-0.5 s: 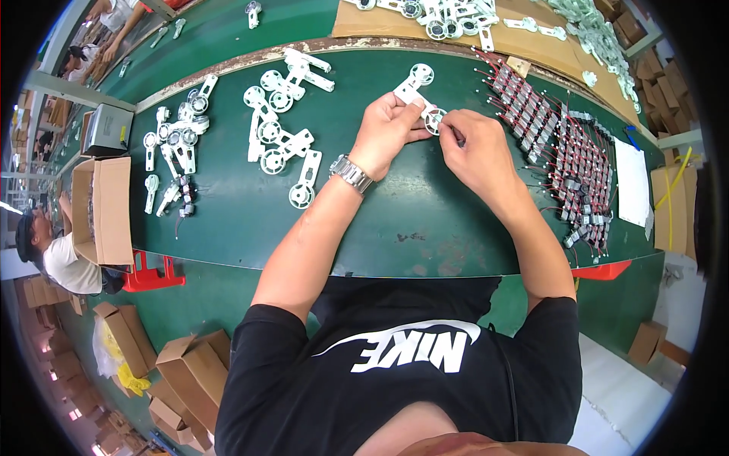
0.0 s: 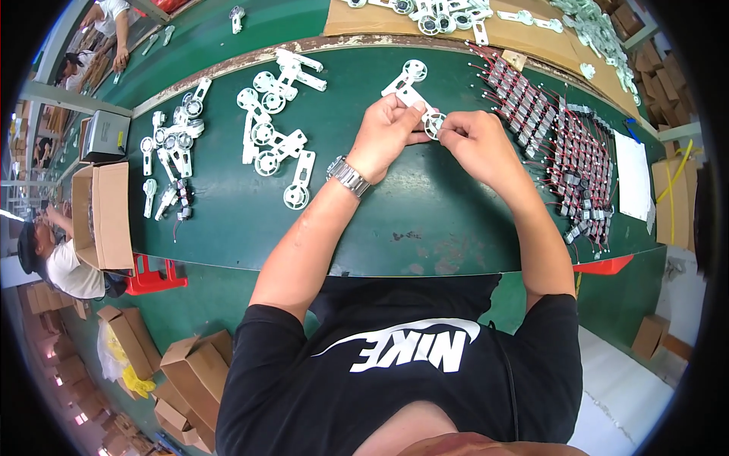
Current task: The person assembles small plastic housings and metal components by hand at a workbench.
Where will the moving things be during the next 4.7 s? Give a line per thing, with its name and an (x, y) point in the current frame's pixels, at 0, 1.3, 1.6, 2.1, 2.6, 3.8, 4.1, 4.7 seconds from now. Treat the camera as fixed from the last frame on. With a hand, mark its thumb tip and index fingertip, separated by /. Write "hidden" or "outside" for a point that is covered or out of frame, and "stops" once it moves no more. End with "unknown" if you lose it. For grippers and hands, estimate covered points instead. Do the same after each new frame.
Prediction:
small metal motor with wires: hidden (455, 138) (439, 134) (442, 125) (435, 122) (434, 113) (437, 119) (433, 119)
left hand: (423, 105)/(425, 107) (428, 109)/(435, 112) (417, 100)/(418, 110) (421, 103)/(424, 103) (424, 106)/(425, 106) (420, 101)/(422, 90) (428, 111)/(431, 100) (429, 109)/(431, 99)
right hand: (448, 134)/(446, 138) (441, 127)/(445, 128) (427, 140)/(449, 110) (444, 135)/(445, 111) (440, 132)/(445, 112) (436, 117)/(427, 103) (440, 121)/(430, 109) (432, 117)/(428, 107)

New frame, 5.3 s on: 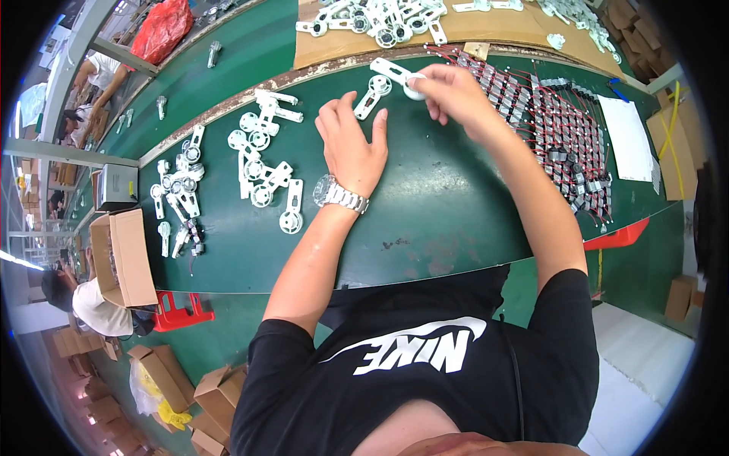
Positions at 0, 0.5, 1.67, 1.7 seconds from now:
white plastic housing with round head: (400, 76) (363, 58) stops
small metal motor with wires: (416, 85) (375, 55) stops
left hand: (381, 113)/(351, 93) (353, 102)/(354, 100) (332, 109)/(325, 96) (330, 109)/(324, 96)
right hand: (410, 82)/(412, 89) (387, 113)/(382, 101) outside (403, 0)/outside

